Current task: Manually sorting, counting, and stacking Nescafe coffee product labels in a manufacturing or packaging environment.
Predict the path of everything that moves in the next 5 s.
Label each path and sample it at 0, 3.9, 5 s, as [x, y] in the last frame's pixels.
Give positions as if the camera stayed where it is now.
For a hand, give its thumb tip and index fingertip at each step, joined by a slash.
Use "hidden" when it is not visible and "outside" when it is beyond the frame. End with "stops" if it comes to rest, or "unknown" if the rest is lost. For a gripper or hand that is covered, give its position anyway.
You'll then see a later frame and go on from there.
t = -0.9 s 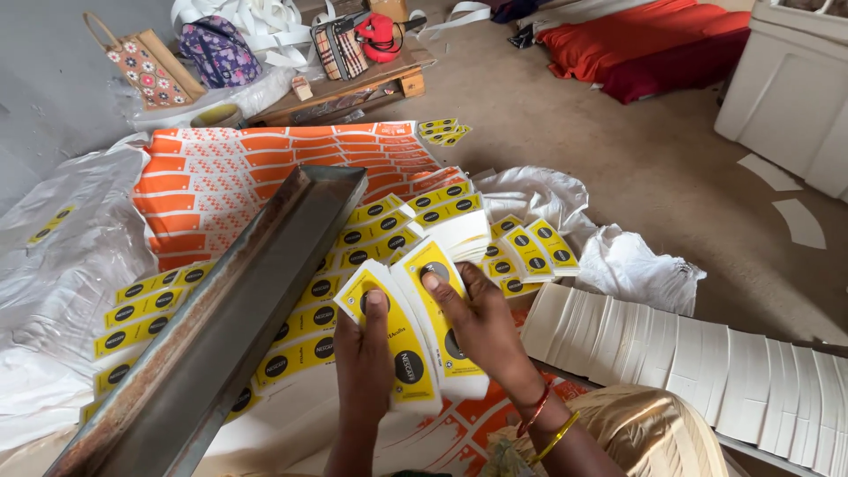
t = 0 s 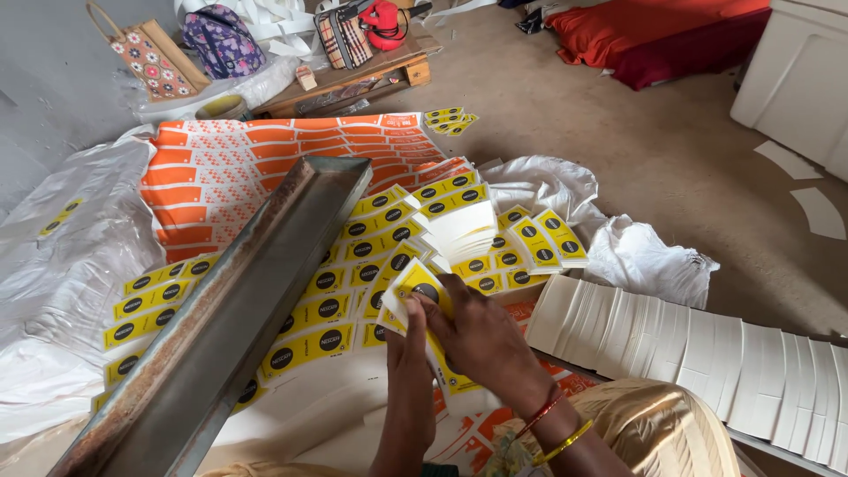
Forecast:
bundle of yellow Nescafe labels: [424, 311] [376, 295] [376, 295]
bundle of yellow Nescafe labels: [549, 241] [556, 200] [430, 295]
left hand: [387, 310]/[416, 290] [509, 397]/[494, 373] [380, 293]/[409, 278]
right hand: [424, 303]/[447, 272] [565, 194]/[566, 195] [456, 270]/[439, 266]

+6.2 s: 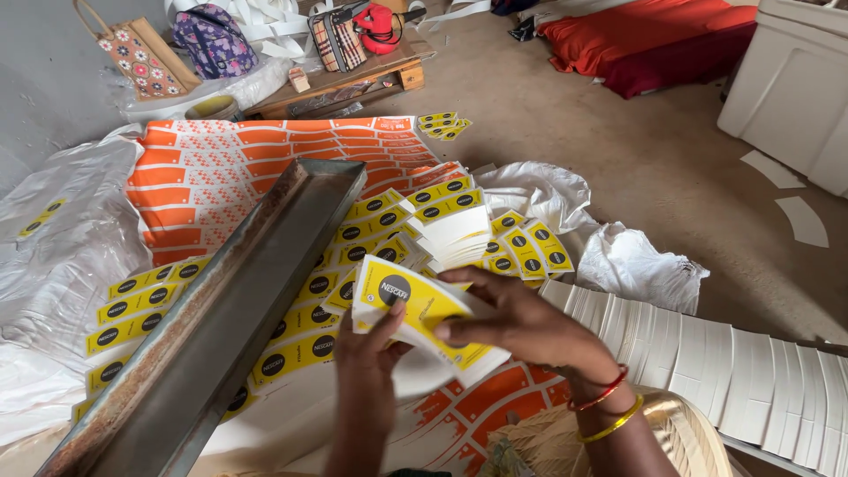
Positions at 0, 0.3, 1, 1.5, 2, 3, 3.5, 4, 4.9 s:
bundle of yellow Nescafe labels: [424, 315] [374, 275] [335, 267] stops
stack of yellow Nescafe labels: [538, 249] [538, 249] [538, 249] [538, 249] [533, 235] hidden [353, 390] [352, 386] [13, 464]
left hand: [393, 308]/[390, 289] [334, 294]/[335, 284] [314, 286]/[314, 289] [307, 372]/[284, 381] [429, 433]/[391, 417] [495, 317]/[491, 307] [382, 358]/[376, 328] [325, 362]/[336, 350] [314, 371]/[304, 353]
right hand: [445, 337]/[437, 289] [476, 263]/[467, 242] [571, 237]/[577, 236] [548, 262]/[572, 263] [553, 249]/[561, 252] [554, 298]/[547, 277] [426, 337]/[433, 323] [488, 295]/[482, 302] [360, 284]/[357, 253]

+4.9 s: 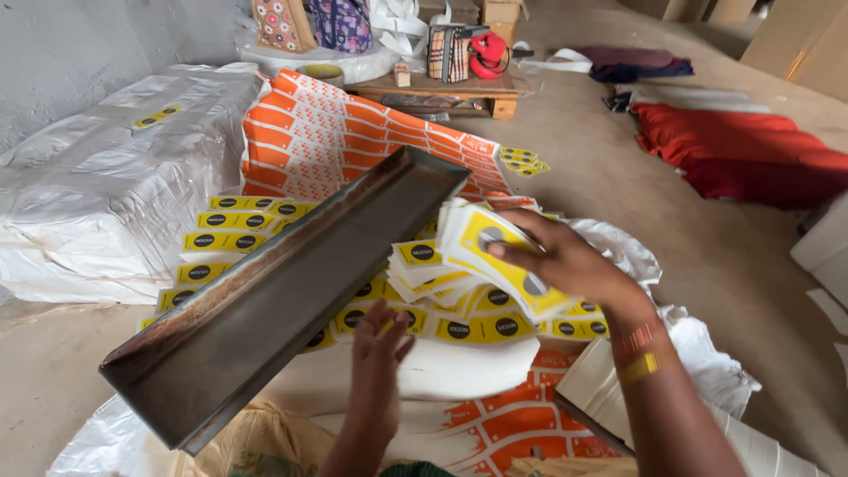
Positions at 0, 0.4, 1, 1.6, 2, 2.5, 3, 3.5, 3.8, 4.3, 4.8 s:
stack of yellow Nescafe labels: [504, 258] [454, 253] [435, 253] outside outside outside outside outside outside outside outside
left hand: [402, 319]/[384, 302] [405, 309]/[396, 303] [410, 307]/[390, 296] outside/[644, 430] outside/[725, 476] outside outside/[718, 464] outside/[717, 470] outside outside/[720, 446] outside
right hand: [493, 255]/[487, 229] [434, 265]/[426, 234] [460, 285]/[429, 215] outside/[672, 440] outside outside/[783, 463] outside/[782, 471] outside/[812, 473] outside outside/[752, 473] outside

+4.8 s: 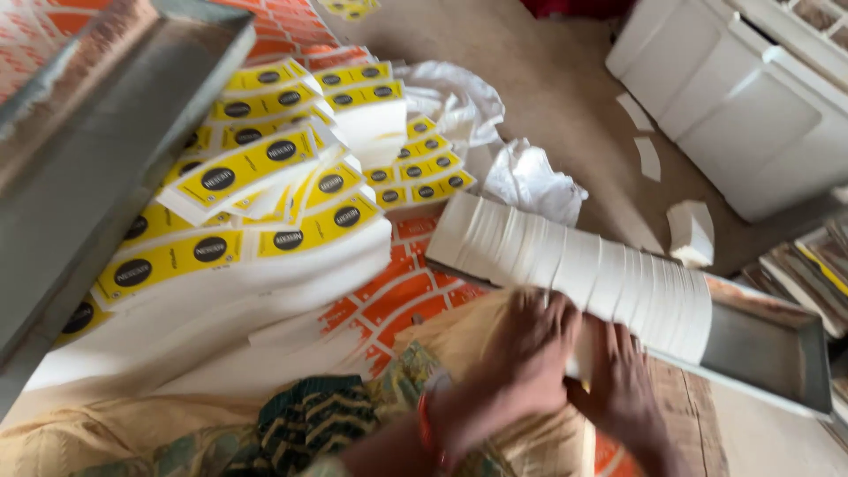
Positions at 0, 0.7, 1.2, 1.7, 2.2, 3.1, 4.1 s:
stack of yellow Nescafe labels: [578, 351] [578, 334] [573, 342] [599, 359] [583, 344] [576, 341] [556, 349]
left hand: [556, 379]/[559, 314] [571, 378]/[553, 306] [562, 380]/[547, 312] [567, 380]/[567, 335] [566, 385]/[555, 317] [553, 382]/[548, 321] [558, 386]/[546, 319]
right hand: [570, 384]/[595, 315] [572, 371]/[585, 303] [564, 380]/[578, 311] [566, 389]/[601, 307] [578, 419]/[650, 332] [633, 459]/[685, 334] [547, 410]/[602, 298]

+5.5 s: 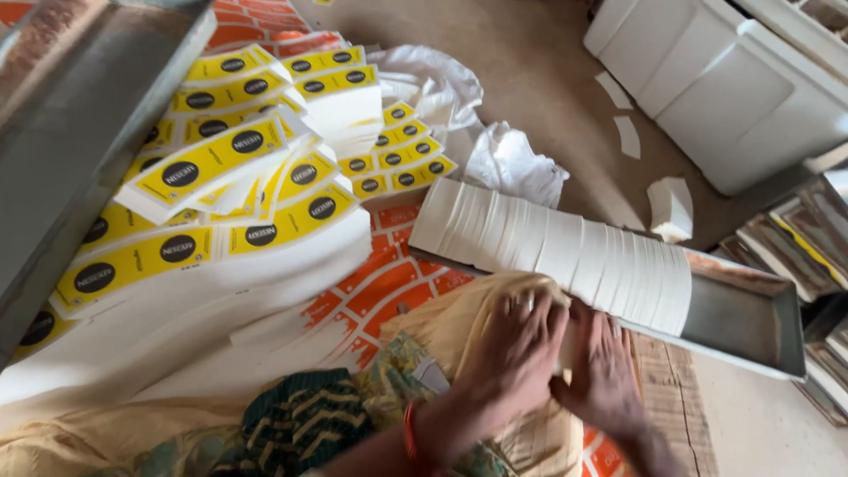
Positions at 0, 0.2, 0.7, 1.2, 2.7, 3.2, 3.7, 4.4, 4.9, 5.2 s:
bundle of yellow Nescafe labels: [215, 163] [215, 163] [215, 163] [215, 163] [215, 163] [215, 163] [215, 163] [264, 183] [338, 185] [362, 183]
stack of yellow Nescafe labels: [567, 347] [559, 340] [542, 340] [531, 344] [693, 304] [702, 320] hidden hidden hidden hidden
left hand: [544, 364]/[553, 302] [536, 368]/[542, 303] [508, 368]/[516, 296] [509, 391]/[535, 289] [338, 383]/[338, 369] [345, 392]/[337, 371] [358, 381]/[356, 362] [281, 155]/[263, 174] [360, 173]/[312, 164] [355, 178]/[349, 165]
right hand: [561, 377]/[574, 295] [559, 374]/[576, 294] [539, 372]/[572, 287] [539, 379]/[572, 291] [677, 319]/[713, 321] [699, 262]/[708, 250] unknown

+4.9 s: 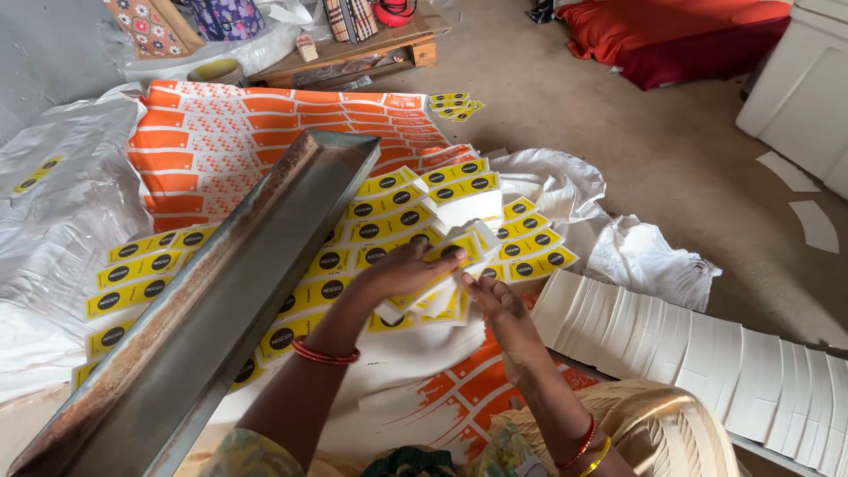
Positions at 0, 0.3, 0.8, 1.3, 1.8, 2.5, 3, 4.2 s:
bundle of yellow Nescafe labels: [440, 272] [462, 268] [485, 307] [505, 345] [614, 413] outside [650, 439] outside
left hand: [460, 260]/[423, 250] [457, 263]/[455, 249] [489, 332]/[470, 260] [509, 372]/[484, 302] [587, 471]/[574, 394] outside/[679, 453] outside/[618, 411] outside/[673, 414]
right hand: [470, 283]/[469, 283] [468, 278]/[475, 292] [501, 307]/[497, 290] [561, 297]/[516, 290] [683, 453]/[683, 329] outside/[757, 471] outside/[695, 415] outside/[737, 441]

